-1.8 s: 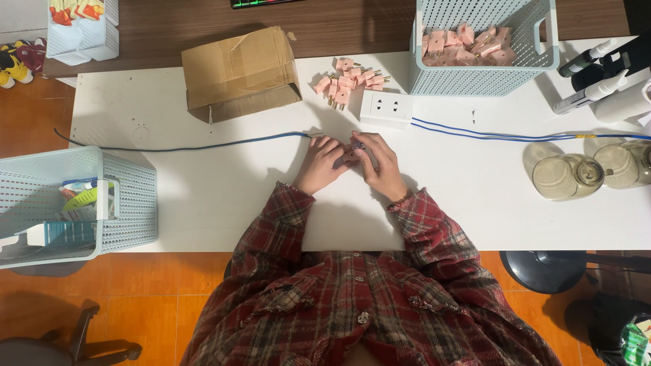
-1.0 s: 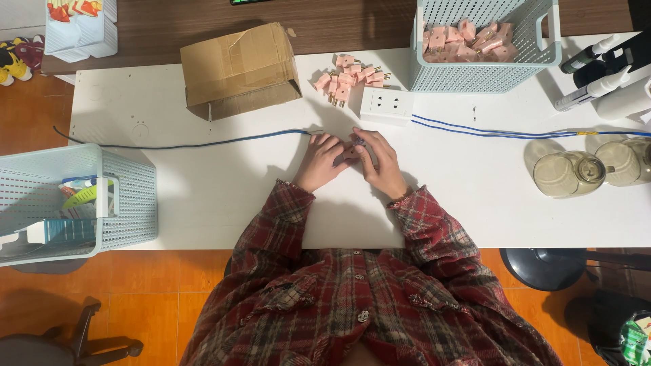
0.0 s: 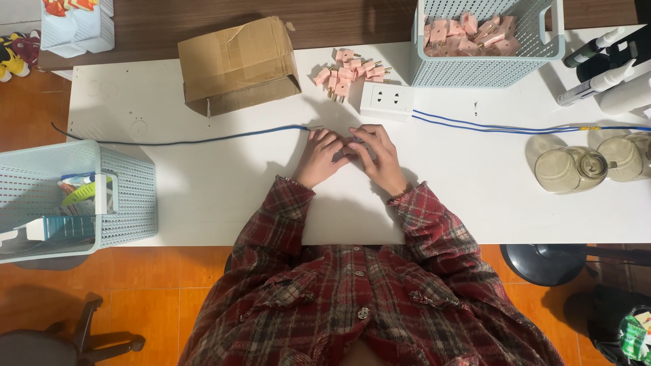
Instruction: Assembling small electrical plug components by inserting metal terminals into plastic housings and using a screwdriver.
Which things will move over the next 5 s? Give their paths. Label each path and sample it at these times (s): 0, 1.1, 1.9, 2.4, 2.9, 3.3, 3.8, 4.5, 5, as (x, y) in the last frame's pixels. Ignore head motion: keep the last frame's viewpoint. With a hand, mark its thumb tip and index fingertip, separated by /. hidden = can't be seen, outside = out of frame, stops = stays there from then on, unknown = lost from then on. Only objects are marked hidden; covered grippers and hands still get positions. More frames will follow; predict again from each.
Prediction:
clear-handled tester screwdriver: (355, 139) (355, 140) (382, 126) (395, 132) (378, 159) (368, 164) (360, 148) (371, 158) (379, 156)
pink two-pin plug body: (348, 150) (348, 151) (352, 145) (349, 147) (321, 125) (307, 121) (311, 124) (350, 154) (352, 153)
left hand: (350, 158)/(347, 148) (350, 159)/(346, 150) (354, 155)/(350, 143) (343, 139)/(351, 134) (308, 120)/(316, 114) (294, 117)/(301, 111) (300, 118)/(306, 112) (347, 149)/(352, 134) (346, 165)/(353, 136)
right hand: (354, 144)/(351, 128) (356, 143)/(351, 127) (386, 132)/(384, 111) (384, 128)/(388, 113) (355, 156)/(352, 150) (348, 158)/(340, 155) (339, 150)/(335, 138) (349, 164)/(354, 149) (355, 162)/(356, 149)

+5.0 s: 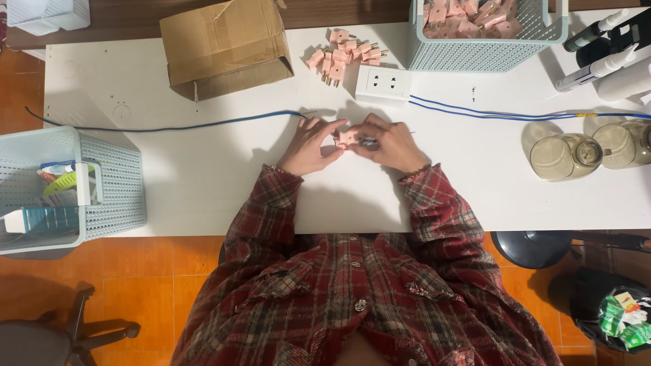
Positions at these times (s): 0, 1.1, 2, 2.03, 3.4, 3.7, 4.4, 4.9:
clear-handled tester screwdriver: (373, 141) (380, 109) (397, 108) (402, 106) (371, 104) stops
blue cable with stripped ends: (171, 128) (171, 128) (175, 124) (174, 124) (168, 132) (159, 135) (170, 134) (182, 136)
left hand: (340, 151)/(347, 120) (349, 146)/(350, 134) (294, 104)/(290, 91) (292, 106)/(289, 95) (316, 125)/(312, 129) (316, 126)/(312, 130) (323, 131)/(320, 133) (333, 138)/(328, 143)
right hand: (349, 147)/(350, 134) (373, 117)/(377, 97) (386, 108)/(396, 100) (389, 106)/(399, 100) (383, 109)/(385, 103) (400, 94)/(418, 80) (398, 89)/(414, 73) (347, 146)/(349, 133)

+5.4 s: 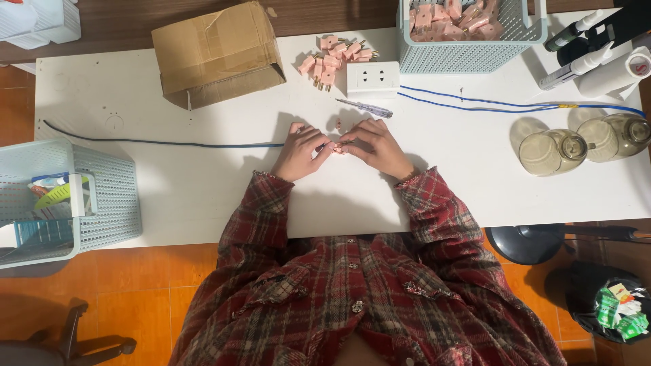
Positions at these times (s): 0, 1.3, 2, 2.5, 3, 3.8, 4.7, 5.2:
left hand: (333, 144)/(326, 150) (335, 154)/(331, 145) (335, 152)/(335, 143) (333, 149)/(336, 140) (335, 148)/(335, 143) (335, 149)/(335, 147) (327, 146)/(325, 144) (326, 135)/(316, 145)

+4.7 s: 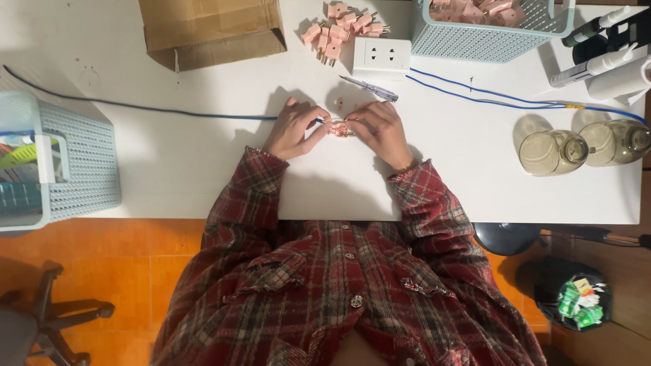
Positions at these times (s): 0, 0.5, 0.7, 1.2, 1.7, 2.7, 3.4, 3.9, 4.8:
blue cable with stripped ends: (165, 110) (175, 109) (181, 110) (188, 111) (177, 109) (172, 112) (191, 114) stops
left hand: (329, 126)/(326, 123) (328, 114)/(316, 123) (328, 113)/(316, 123) (329, 114)/(316, 125) (334, 120)/(325, 127) (339, 138)/(342, 121) (336, 134)/(337, 125) (335, 127)/(338, 125) (339, 125)/(330, 126)

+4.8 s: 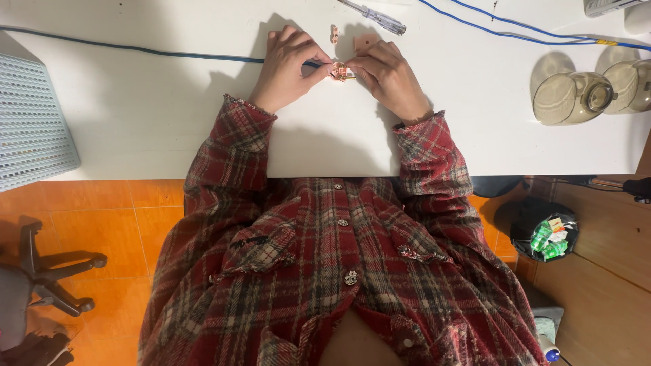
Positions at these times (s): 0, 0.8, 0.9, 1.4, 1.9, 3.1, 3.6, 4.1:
blue cable with stripped ends: (144, 50) (139, 49) (138, 49) (138, 49) (143, 49) (142, 48) (139, 48) (129, 47)
left hand: (333, 65)/(323, 66) (331, 63)/(325, 67) (334, 64)/(335, 64) (331, 65)/(340, 65) (343, 68)/(335, 71) (328, 74)/(333, 70) (329, 65)/(332, 61) (330, 66)/(331, 60)
right hand: (354, 67)/(347, 63) (349, 70)/(346, 63) (351, 69)/(347, 64) (351, 71)/(348, 63) (351, 70)/(347, 66) (352, 74)/(348, 69) (351, 71)/(348, 65) (340, 72)/(342, 62)

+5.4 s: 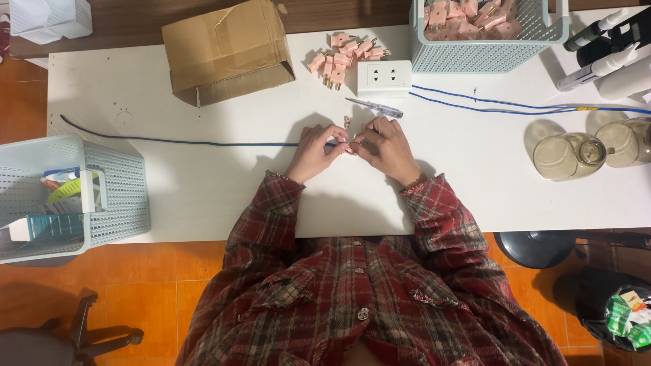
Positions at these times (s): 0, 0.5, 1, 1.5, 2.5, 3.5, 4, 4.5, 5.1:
blue cable with stripped ends: (198, 142) (199, 142) (199, 144) (199, 145) (199, 144) (199, 145) (200, 146) (195, 144) (222, 145)

